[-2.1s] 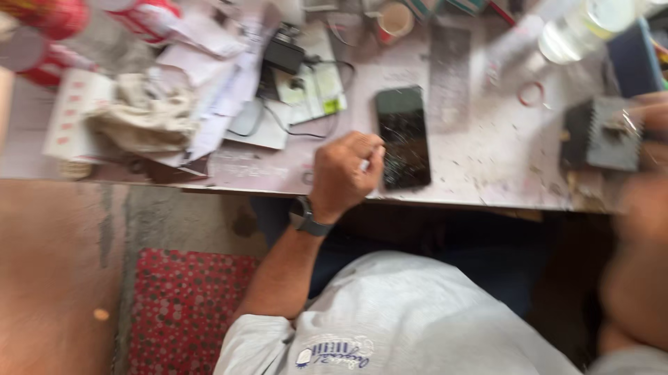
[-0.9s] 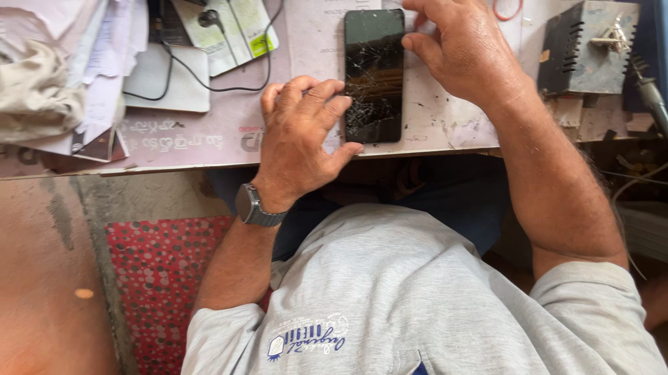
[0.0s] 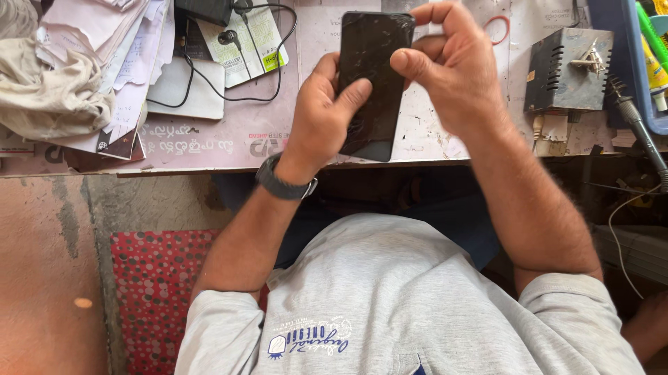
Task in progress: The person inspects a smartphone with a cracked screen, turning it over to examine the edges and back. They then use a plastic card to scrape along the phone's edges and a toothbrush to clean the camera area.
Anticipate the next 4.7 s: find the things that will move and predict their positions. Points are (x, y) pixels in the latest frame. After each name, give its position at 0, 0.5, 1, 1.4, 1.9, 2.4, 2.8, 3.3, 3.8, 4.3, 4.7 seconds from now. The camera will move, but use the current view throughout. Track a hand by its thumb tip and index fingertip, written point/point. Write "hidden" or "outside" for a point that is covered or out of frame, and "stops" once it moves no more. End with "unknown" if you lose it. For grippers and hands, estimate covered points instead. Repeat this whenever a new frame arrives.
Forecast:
smartphone with cracked screen: (373, 85) (369, 84) (371, 90) (378, 96) (370, 81) (376, 89) (351, 101) (359, 128) stops
left hand: (370, 81)/(370, 58) (354, 67)/(374, 63) (363, 74)/(375, 67) (364, 75)/(393, 64) (351, 74)/(361, 54) (349, 81)/(371, 61) (341, 73)/(357, 70) (351, 89)/(375, 93) (348, 96)/(372, 98) stops
right hand: (398, 58)/(408, 21) (405, 83)/(392, 84) (400, 89)/(393, 90) (398, 113)/(388, 101) (392, 121)/(389, 96) (401, 114)/(391, 99) (367, 181)/(378, 107) (349, 188)/(366, 142) (349, 190)/(375, 127) stops

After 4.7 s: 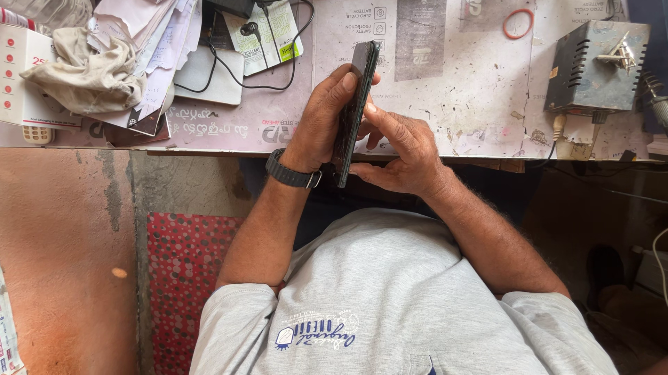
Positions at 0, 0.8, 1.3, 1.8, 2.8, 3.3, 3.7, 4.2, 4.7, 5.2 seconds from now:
smartphone with cracked screen: (357, 111) (356, 111) (355, 112) (353, 112) (338, 79) (350, 72) stops
left hand: (346, 79)/(376, 83) (346, 79)/(374, 79) (344, 80)/(373, 81) (344, 80)/(372, 81) (323, 65)/(322, 43) (299, 35)/(376, 33) (313, 23)/(367, 37) (314, 10)/(353, 33) (312, 12)/(354, 42) (311, 11)/(353, 44)
right hand: (344, 170)/(365, 105) (341, 169)/(362, 106) (340, 166)/(360, 104) (341, 167)/(359, 107) (368, 118)/(367, 95) (385, 106)/(375, 92) (364, 153)/(363, 85) (359, 162)/(354, 83) (361, 167)/(354, 88) (362, 168)/(354, 89)

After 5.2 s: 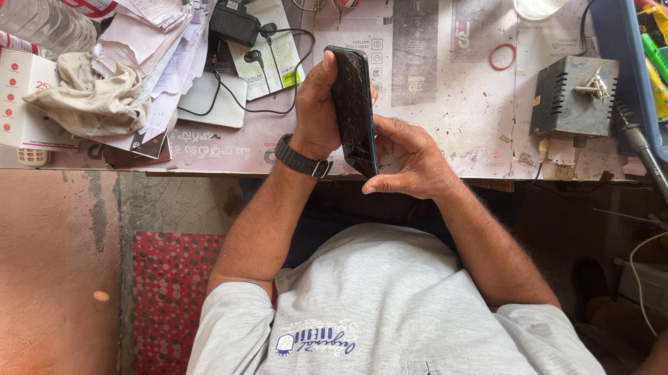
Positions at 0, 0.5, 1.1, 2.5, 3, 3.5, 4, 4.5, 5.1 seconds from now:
smartphone with cracked screen: (355, 109) (353, 110) (353, 110) (367, 89) stops
left hand: (322, 52)/(359, 81) (323, 54)/(358, 82) (323, 54)/(360, 79) (312, 73)/(372, 45) (327, 68)/(369, 45) (324, 70)/(366, 41) (345, 75)/(356, 36) (347, 68)/(355, 38) (355, 71)/(348, 41)
right hand: (367, 194)/(359, 120) (367, 194)/(359, 122) (367, 193)/(360, 122) (392, 129)/(379, 101) (398, 124)/(378, 103) (386, 136)/(377, 101) (401, 158)/(379, 90) (400, 153)/(374, 92) (401, 148)/(374, 94)

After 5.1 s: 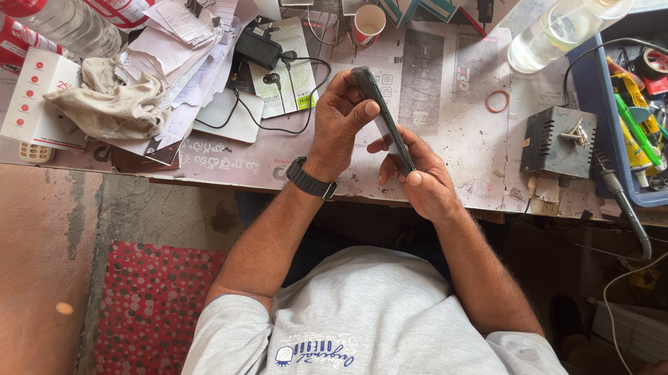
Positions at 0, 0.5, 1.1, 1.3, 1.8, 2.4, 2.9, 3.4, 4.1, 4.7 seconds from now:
smartphone with cracked screen: (385, 122) (387, 122) (387, 121) (387, 122) (397, 111) (398, 111) (390, 106) (378, 121) (373, 123) (373, 125)
left hand: (377, 106)/(370, 79) (377, 109)/(369, 75) (377, 110)/(370, 74) (377, 109)/(370, 74) (374, 98)/(370, 83) (367, 99)/(390, 92) (373, 101)/(380, 84) (354, 93)/(383, 91) stops
right hand: (413, 177)/(387, 127) (416, 175)/(388, 128) (418, 174)/(390, 128) (416, 174)/(389, 128) (463, 147)/(390, 135) (407, 145)/(407, 127) (416, 158)/(426, 128) (396, 170)/(405, 154) (386, 173)/(395, 159) (378, 178)/(389, 163)

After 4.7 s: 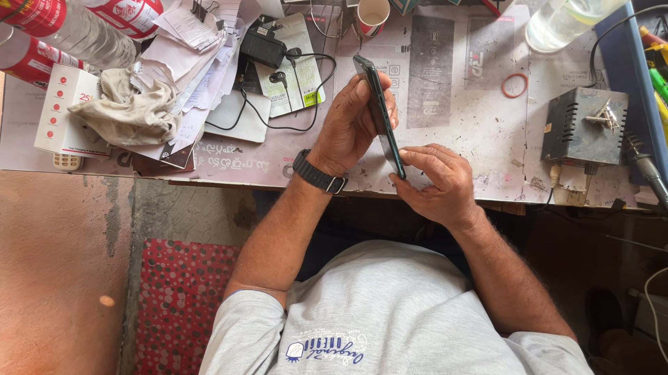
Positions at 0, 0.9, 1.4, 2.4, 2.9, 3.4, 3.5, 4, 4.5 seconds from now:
smartphone with cracked screen: (381, 117) (406, 120) (441, 143) (419, 165) (378, 177) (370, 180) (369, 179) (361, 159) (361, 150)
left hand: (361, 84)/(387, 85) (390, 109)/(400, 95) (430, 138)/(433, 122) (390, 135)/(397, 117) (352, 162)/(363, 138) (343, 162)/(352, 146) (344, 161)/(351, 144) (341, 148)/(342, 133) (359, 156)/(347, 136)
right hand: (390, 172)/(400, 155) (419, 130)/(433, 110) (456, 151)/(470, 127) (432, 212)/(422, 135) (406, 210)/(358, 170) (396, 212)/(349, 172) (397, 211)/(350, 171) (374, 182)/(371, 159) (368, 162)/(375, 145)

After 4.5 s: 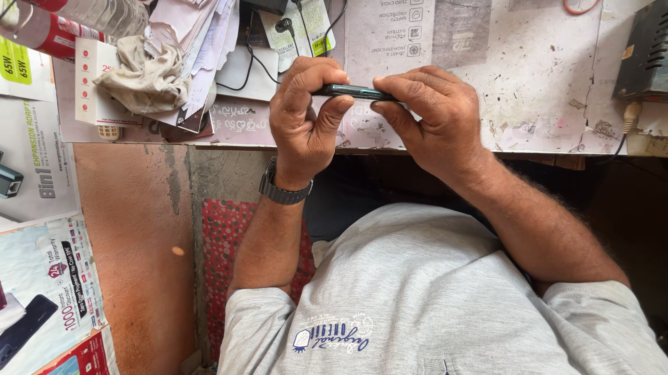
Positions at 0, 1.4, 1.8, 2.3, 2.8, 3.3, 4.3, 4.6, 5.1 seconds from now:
smartphone with cracked screen: (360, 94) (364, 99) (368, 99) (368, 108) (373, 111) (372, 103) (379, 90) (365, 88) (359, 89)
left hand: (356, 101)/(342, 77) (370, 108)/(354, 92) (335, 100)/(322, 80) (331, 112)/(320, 91) (334, 118)/(327, 95) (331, 113)/(322, 51) (335, 73)/(338, 34) (317, 75)/(333, 20) (286, 72)/(326, 32)
right hand: (371, 108)/(379, 87) (364, 109)/(377, 98) (396, 116)/(404, 100) (412, 125)/(422, 112) (417, 132)/(427, 118) (418, 137)/(426, 124) (412, 127)/(424, 115) (396, 139)/(406, 124) (397, 132)/(413, 113)

